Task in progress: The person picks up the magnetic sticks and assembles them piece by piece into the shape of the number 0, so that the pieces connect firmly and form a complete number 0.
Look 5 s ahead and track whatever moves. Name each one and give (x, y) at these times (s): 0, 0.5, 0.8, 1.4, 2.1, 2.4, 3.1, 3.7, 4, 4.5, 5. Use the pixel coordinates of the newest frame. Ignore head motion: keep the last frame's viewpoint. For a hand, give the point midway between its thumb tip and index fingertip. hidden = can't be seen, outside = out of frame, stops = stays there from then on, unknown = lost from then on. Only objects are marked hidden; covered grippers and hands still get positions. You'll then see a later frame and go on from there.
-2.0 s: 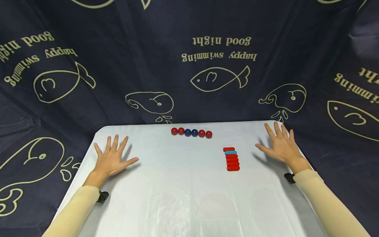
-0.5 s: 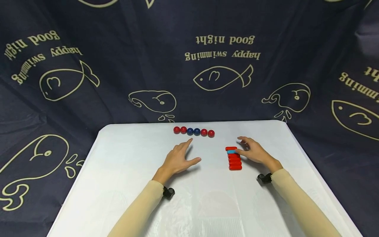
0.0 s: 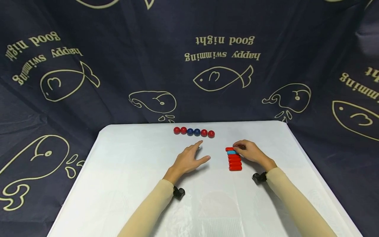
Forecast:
red magnetic stick: (231, 149) (230, 147) (225, 146) (207, 145) (198, 150) stops
red magnetic ball: (211, 134) (211, 134) (211, 134) (211, 134) (211, 134) (211, 134) (211, 134) (211, 134) (211, 134) (212, 137) (210, 143)
left hand: (207, 149) (209, 150) (209, 149) (203, 146) (196, 150) stops
right hand: (235, 148) (234, 147) (228, 145) (210, 145) (201, 149) (201, 150) (212, 131) (212, 132) (212, 133) (212, 137) (210, 142)

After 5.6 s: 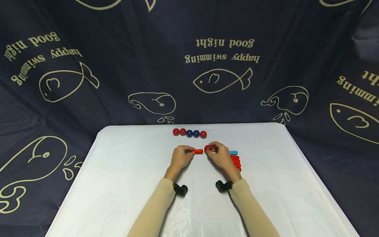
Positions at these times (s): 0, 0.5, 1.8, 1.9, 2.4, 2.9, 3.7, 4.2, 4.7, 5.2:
red magnetic ball: (176, 132) (176, 132) (176, 132) (176, 132) (176, 131) (175, 133) (184, 144) (186, 149) stops
left hand: (195, 152) (195, 152) (176, 133) (175, 132) (176, 131) (175, 132) (184, 144) (185, 149) stops

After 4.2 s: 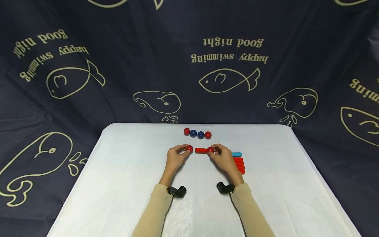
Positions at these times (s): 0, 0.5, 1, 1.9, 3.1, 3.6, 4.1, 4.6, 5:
light blue magnetic stick: (236, 154) (236, 154) (236, 154) (236, 154) (234, 153) (231, 151) (227, 149) (213, 153) (203, 156)
right hand: (210, 151) (210, 151) (210, 151) (219, 148) (236, 154) (233, 152) (228, 149) (214, 154) (204, 158)

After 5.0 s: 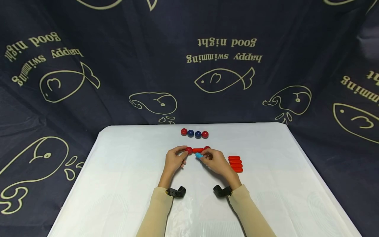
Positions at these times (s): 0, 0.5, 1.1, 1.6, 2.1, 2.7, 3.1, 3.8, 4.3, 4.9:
light blue magnetic stick: (200, 156) (196, 157) (194, 156) (191, 159) stops
right hand: (201, 158) (196, 158) (194, 158) (192, 161) (191, 162) (200, 148) (209, 137) (207, 134) stops

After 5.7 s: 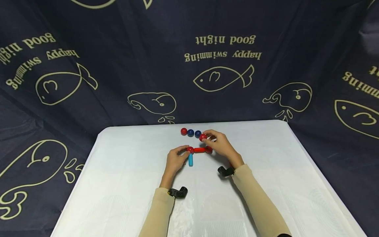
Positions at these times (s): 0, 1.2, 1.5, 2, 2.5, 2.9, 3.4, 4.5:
light blue magnetic stick: (191, 160) (191, 160) (191, 160) (191, 160) (191, 160) (191, 160) (191, 154) (191, 152)
red magnetic ball: (203, 138) (194, 161) (193, 166) (192, 170) (192, 168) (192, 168) (192, 164) (192, 161)
left hand: (190, 149) (189, 149) (189, 149) (190, 149) (189, 149) (189, 150) (190, 159) (192, 162)
right hand: (203, 137) (194, 162) (193, 168) (192, 170) (192, 170) (193, 169) (192, 165) (216, 152)

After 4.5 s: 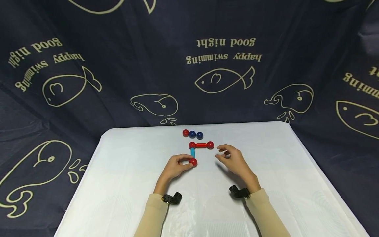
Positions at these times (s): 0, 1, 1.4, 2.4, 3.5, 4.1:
red magnetic stick: hidden (236, 158) (237, 157) (231, 152) (211, 157) (205, 165)
right hand: (217, 153) (239, 156) (240, 156) (235, 152) (214, 158) (207, 166)

